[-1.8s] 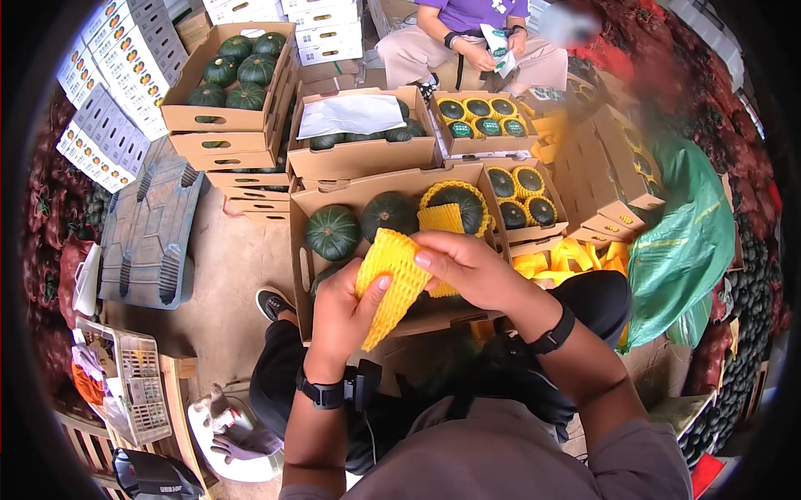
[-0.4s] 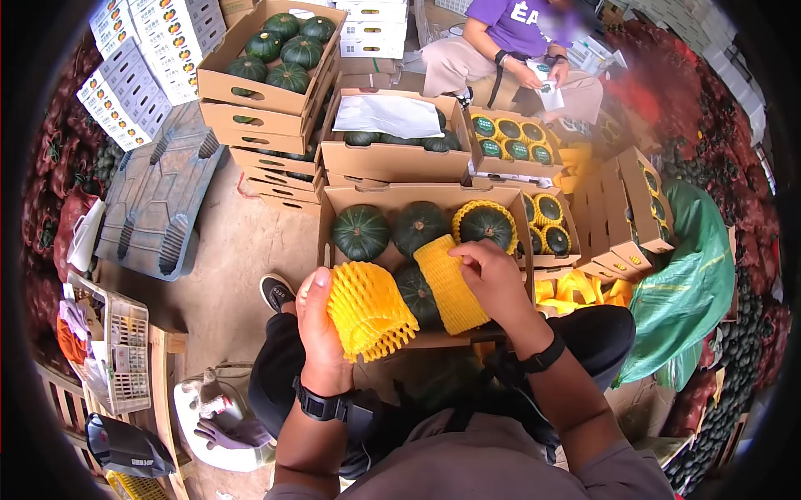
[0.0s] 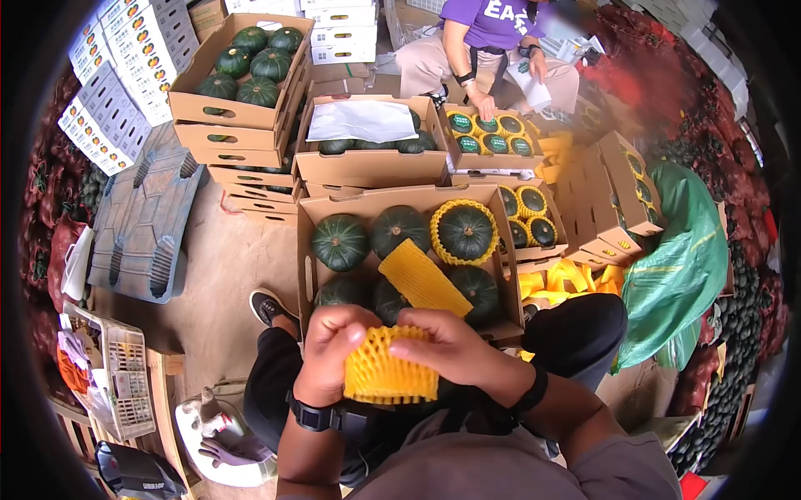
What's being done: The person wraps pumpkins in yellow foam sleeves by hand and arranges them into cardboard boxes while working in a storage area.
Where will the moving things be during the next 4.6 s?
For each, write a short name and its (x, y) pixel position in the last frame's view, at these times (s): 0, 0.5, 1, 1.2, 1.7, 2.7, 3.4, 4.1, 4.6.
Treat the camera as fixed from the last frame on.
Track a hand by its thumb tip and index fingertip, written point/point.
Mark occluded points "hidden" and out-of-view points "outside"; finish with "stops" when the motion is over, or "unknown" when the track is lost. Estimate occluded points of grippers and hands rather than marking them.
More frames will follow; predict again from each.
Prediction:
yellow foam net sleeve: (390, 365) (364, 287) (397, 302) (416, 296) (377, 313) (416, 261) (453, 261) (461, 316) (453, 302)
yellow foam net sleeve: (423, 280) (425, 283) (351, 267) (351, 267) (351, 267) (351, 267) (351, 267) (351, 267) (364, 269)
dark green pumpkin: (476, 294) (463, 293) (454, 293) (461, 284) (350, 265) (425, 314) (452, 312) (479, 303) (473, 300)
left hand: (353, 323)/(371, 342) (314, 305)/(338, 235) (418, 316)/(396, 277) (442, 320)/(407, 276) (310, 289)/(323, 252) (433, 359)/(377, 280) (382, 318)/(402, 272) (448, 364)/(448, 341) (359, 287)/(364, 257)
right hand: (399, 333)/(402, 342) (443, 307)/(438, 272) (453, 320)/(454, 268) (458, 304)/(475, 251) (446, 310)/(451, 300) (475, 270)/(490, 257) (471, 306)/(469, 259) (481, 335)/(456, 281) (469, 328)/(454, 279)

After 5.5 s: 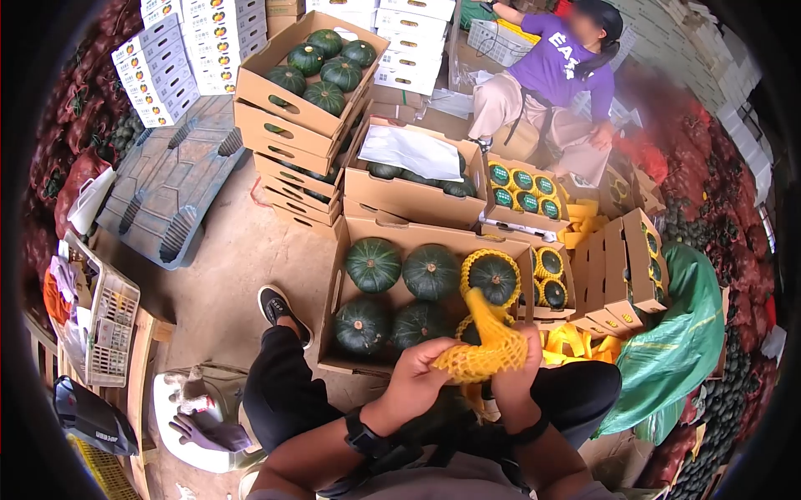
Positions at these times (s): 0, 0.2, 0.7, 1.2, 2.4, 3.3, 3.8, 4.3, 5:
yellow foam net sleeve: (486, 347) (482, 366) (475, 365) (393, 316) (472, 289) (450, 322) (408, 273) (406, 282) (406, 282)
dark green pumpkin: (431, 271) (431, 271) (431, 271) (431, 271) (450, 327) (458, 325) (430, 272) stops
left hand: (470, 373)/(474, 351) (447, 348)/(462, 344) (454, 369)/(448, 360) (322, 364)/(399, 275) (455, 351)/(416, 295) (419, 314)/(431, 300) (390, 334)/(387, 307) (419, 367)/(416, 306) (433, 343)/(402, 309)
right hand: (498, 336)/(506, 327) (528, 342)/(494, 330) (527, 328)/(495, 320) (415, 341)/(410, 308) (502, 305)/(520, 305) (453, 356)/(459, 277) (418, 300)/(408, 260) (642, 328)/(641, 301) (523, 325)/(538, 331)

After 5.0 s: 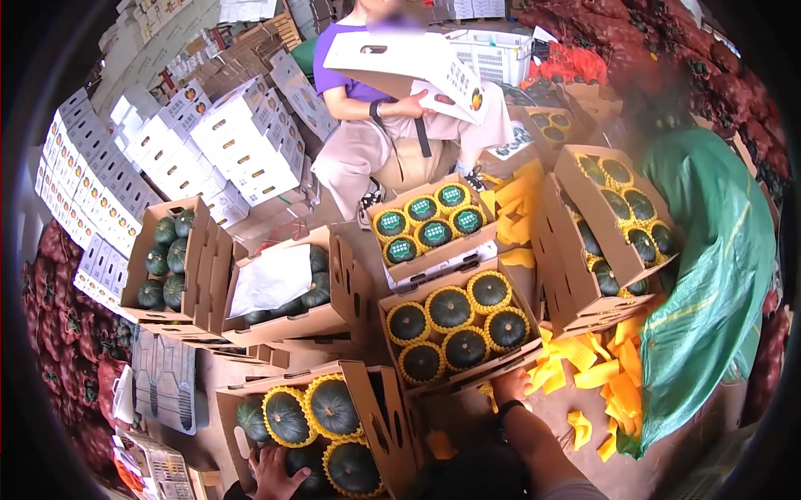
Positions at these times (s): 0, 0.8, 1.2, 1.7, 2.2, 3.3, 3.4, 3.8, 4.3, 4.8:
dark green pumpkin: (253, 419) (253, 419) (253, 419) (253, 419) (253, 419) (253, 419) (253, 419) (246, 420) (245, 417) (214, 475)
yellow foam net sleeve: hidden outside (277, 470) outside outside outside outside (165, 464) (187, 464) (157, 465)
yellow foam net sleeve: hidden (502, 408) (312, 406) (310, 420) stops
yellow foam net sleeve: hidden (506, 334) (442, 353) stops
left hand: (311, 471)/(285, 445) (278, 497)/(265, 471) (277, 434)/(270, 417) outside/(247, 491) outside outside outside (158, 459)/(171, 439) (191, 454)/(195, 441) (186, 495)/(192, 458)
right hand: (493, 373)/(521, 366) (484, 499)/(516, 477) (297, 473)/(278, 434) outside/(242, 493) outside (219, 497)/(234, 499) (218, 489)/(231, 492) (247, 438)/(225, 400) (249, 443)/(228, 402) (220, 480)/(219, 467)

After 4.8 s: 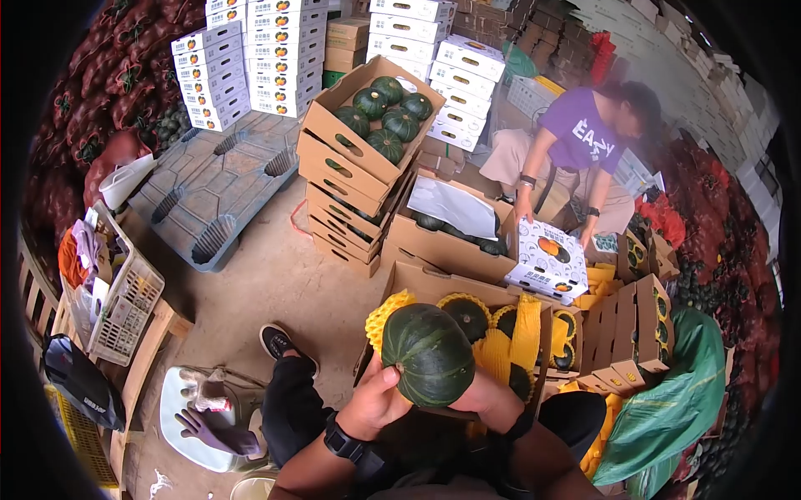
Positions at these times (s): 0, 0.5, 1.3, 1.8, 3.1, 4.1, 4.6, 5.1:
dark green pumpkin: (427, 354) (435, 345) (433, 355) (405, 300) (411, 308) stops
yellow foam net sleeve: (386, 317) (442, 310) (410, 353) (390, 299) (429, 324) stops
yellow foam net sleeve: (469, 374) (469, 374) hidden hidden (393, 338) (467, 388) (495, 374) (478, 397)
yellow foam net sleeve: (493, 356) (493, 356) (493, 356) hidden (470, 317) (415, 303) stops
left hand: (392, 374)/(409, 324) (438, 357)/(398, 312) (391, 342)/(437, 329) (375, 328)/(363, 329) (390, 329)/(388, 313) (453, 375)/(431, 359) (426, 362)/(436, 349) (454, 384)/(450, 378)
right hand: (433, 362)/(409, 346) (480, 324)/(490, 311) (440, 359)/(454, 312) (394, 320)/(412, 269) (500, 308)/(486, 313) (447, 383)/(449, 366) (518, 353)/(492, 343) (508, 351)/(487, 348)

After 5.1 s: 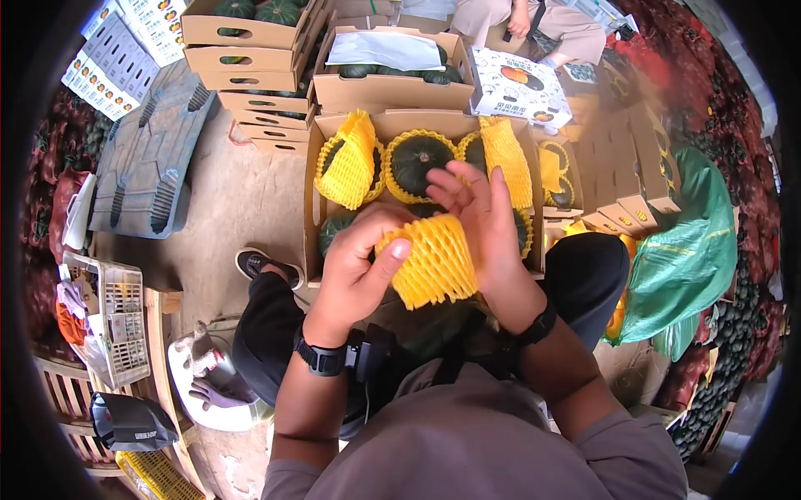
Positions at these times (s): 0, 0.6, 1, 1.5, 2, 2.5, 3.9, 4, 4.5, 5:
dark green pumpkin: hidden (424, 252) (429, 234) (447, 260) (432, 246) (437, 253) (535, 228) (472, 223) (411, 234) (419, 235)
yellow foam net sleeve: (429, 260) (440, 261) (440, 268) (445, 208) (437, 296) (382, 255) (604, 226) (508, 236) (395, 242) (419, 284)
yellow foam net sleeve: (349, 160) (349, 160) (349, 160) (349, 160) (349, 160) (349, 160) (349, 160) (349, 160) (349, 160) (364, 141)
left hand: (405, 245)/(398, 238) (418, 226)/(399, 210) (417, 235)/(418, 190) (393, 218)/(419, 202) (394, 211)/(397, 183) (370, 238)/(423, 205) (325, 239)/(301, 199) (368, 257)/(359, 209) (364, 271)/(368, 217) (371, 164)/(353, 146)
right hand: (474, 183)/(444, 184) (456, 271)/(456, 230) (458, 270)/(458, 224) (494, 205)/(472, 203) (455, 240)/(459, 194) (461, 259)/(473, 184) (568, 259)/(538, 184) (477, 268)/(463, 174) (409, 269)/(390, 218) (499, 254)/(498, 222)

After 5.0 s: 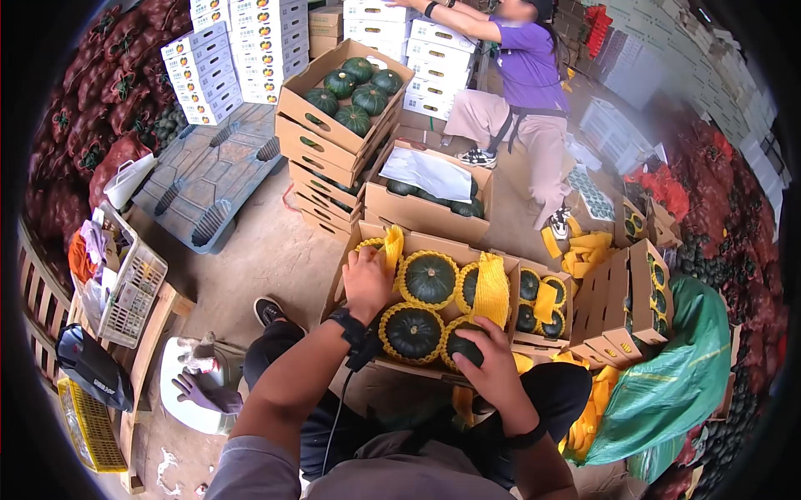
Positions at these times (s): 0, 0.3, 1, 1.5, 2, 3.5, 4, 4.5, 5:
dark green pumpkin: (357, 319) (357, 319) (357, 319) (357, 319) (357, 319) (391, 363) (363, 360) stops
yellow foam net sleeve: (390, 250) (448, 393) (440, 419) (453, 375) (387, 409) (392, 401) (341, 360) (353, 325) (350, 330)
left hand: (390, 269)/(381, 252) (433, 382)/(425, 369) (437, 411)/(413, 400) (423, 367)/(440, 367) (395, 382)/(387, 376) (352, 337)/(363, 313) (318, 338)/(358, 329) (315, 340)/(349, 337) (318, 341)/(343, 329)
right hand: (462, 354)/(467, 332) (489, 371)/(466, 361) (444, 413)/(435, 399) (485, 347)/(463, 342) (408, 381)/(397, 381) (414, 353)/(408, 323) (353, 397)/(360, 316) (360, 369)/(376, 319) (352, 389)/(369, 326)

